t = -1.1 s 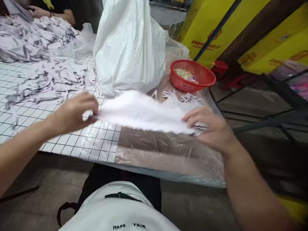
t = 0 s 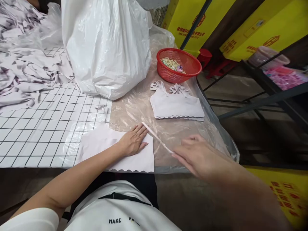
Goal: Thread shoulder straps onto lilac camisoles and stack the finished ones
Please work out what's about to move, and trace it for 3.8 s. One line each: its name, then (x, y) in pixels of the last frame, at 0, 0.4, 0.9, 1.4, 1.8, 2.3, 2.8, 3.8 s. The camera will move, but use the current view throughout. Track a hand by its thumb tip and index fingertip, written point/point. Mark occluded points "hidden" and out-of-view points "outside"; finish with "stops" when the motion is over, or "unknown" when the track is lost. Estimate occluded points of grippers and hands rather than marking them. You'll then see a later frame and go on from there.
left hand: (147, 143)/(149, 130) (145, 142)/(149, 127) (145, 143)/(149, 126) (145, 143)/(148, 125) (144, 143)/(148, 125) (145, 142)/(149, 125) (136, 135)/(136, 133) (132, 142)/(129, 144)
right hand: (170, 150)/(175, 158) (149, 139)/(152, 143) (152, 171)/(149, 173) (150, 135)/(150, 138) (145, 149)/(148, 149) (156, 168)/(157, 168) (157, 122)/(156, 121) (135, 141)/(139, 140)

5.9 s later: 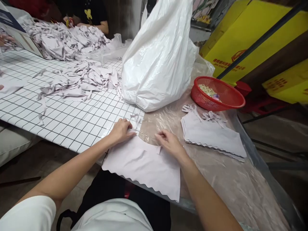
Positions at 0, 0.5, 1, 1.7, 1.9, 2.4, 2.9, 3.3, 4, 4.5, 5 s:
lilac camisole with scalloped hem: (142, 166) (139, 161) (139, 162) (138, 160) (139, 161) (139, 160) (142, 167) (141, 164) stops
left hand: (134, 133)/(131, 130) (135, 130)/(135, 132) (135, 129)/(135, 131) (134, 129)/(134, 131) (134, 129)/(133, 130) (135, 130)/(133, 126) (148, 154)/(144, 156) (131, 147)/(131, 142) (131, 145)/(130, 147) (131, 145)/(129, 147) (126, 143)/(125, 140)
right hand: (154, 135)/(157, 138) (139, 126)/(141, 130) (142, 137)/(147, 142) (153, 173)/(150, 176) (155, 167)/(152, 169) (148, 160)/(150, 156) (146, 152)/(149, 148) (149, 128)/(152, 132) (136, 142)/(141, 146) (134, 143)/(140, 147) (143, 142)/(144, 143)

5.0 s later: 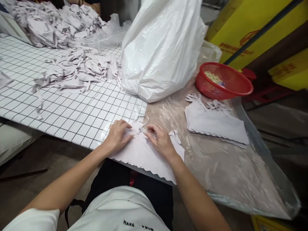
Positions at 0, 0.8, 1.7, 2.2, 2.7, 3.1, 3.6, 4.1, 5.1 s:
lilac camisole with scalloped hem: (144, 155) (159, 168) (296, 83) (242, 126) (241, 127) (222, 124) (217, 124) (228, 119) (246, 121)
left hand: (130, 134)/(129, 131) (121, 157)/(114, 145) (256, 57)/(248, 60) (211, 128)/(203, 127) (201, 119)/(196, 118) (201, 102)/(202, 102) (200, 97)/(198, 99) (207, 107)/(204, 104) (219, 129)/(212, 126)
right hand: (147, 132)/(149, 133) (189, 174)/(184, 178) (305, 90)/(301, 92) (254, 133)/(253, 138) (255, 130)/(249, 130) (224, 112)/(223, 112) (230, 107)/(225, 109) (231, 106)/(226, 106) (242, 116)/(239, 112)

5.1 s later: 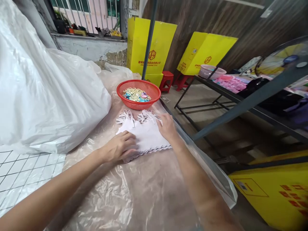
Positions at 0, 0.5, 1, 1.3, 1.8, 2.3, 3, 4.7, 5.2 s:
lilac camisole with scalloped hem: (144, 136) (118, 135) (98, 164) stops
lilac camisole with scalloped hem: hidden hidden outside (32, 229) (38, 214) (65, 181) (69, 193) (38, 200) (14, 229)
left hand: (134, 150)/(134, 147) (129, 145)/(131, 137) outside outside/(27, 215) (3, 198)/(12, 206) outside/(5, 179) (51, 201)/(67, 178) outside/(23, 205) outside

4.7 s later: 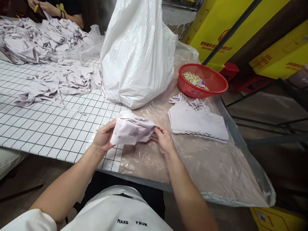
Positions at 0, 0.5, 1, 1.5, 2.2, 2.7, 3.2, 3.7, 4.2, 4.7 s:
lilac camisole with scalloped hem: (133, 130) (148, 134) (146, 136) (144, 142) (148, 137) (136, 131) (165, 144) (143, 138) (139, 133) (133, 131)
left hand: (121, 122)/(127, 128) (112, 145)/(103, 144) (119, 122)/(116, 119) (121, 144)/(119, 142) (108, 126)/(111, 125) (74, 112)/(75, 123) (43, 111)/(63, 128) (129, 121)/(121, 125) (125, 110)/(122, 114) (122, 112)/(119, 116)
right hand: (152, 126)/(151, 127) (181, 125)/(177, 130) (166, 132)/(165, 128) (155, 155)/(158, 155) (198, 128)/(192, 131) (205, 136)/(200, 138) (256, 150)/(239, 152) (167, 129)/(169, 133) (151, 190)/(156, 189) (123, 137)/(121, 131)

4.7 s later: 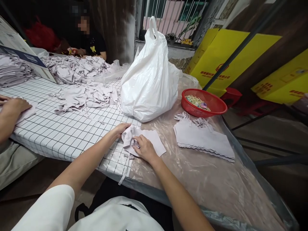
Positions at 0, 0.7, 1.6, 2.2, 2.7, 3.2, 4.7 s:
lilac camisole with scalloped hem: (143, 141) (140, 141) (136, 141) (133, 141) (144, 144) (137, 143) (134, 147)
right hand: (135, 146)/(133, 140) (149, 151)/(150, 148) (161, 140)/(158, 139) (149, 139)/(150, 139) (187, 141)/(185, 145) (197, 139)/(192, 148) (183, 157)/(184, 160)

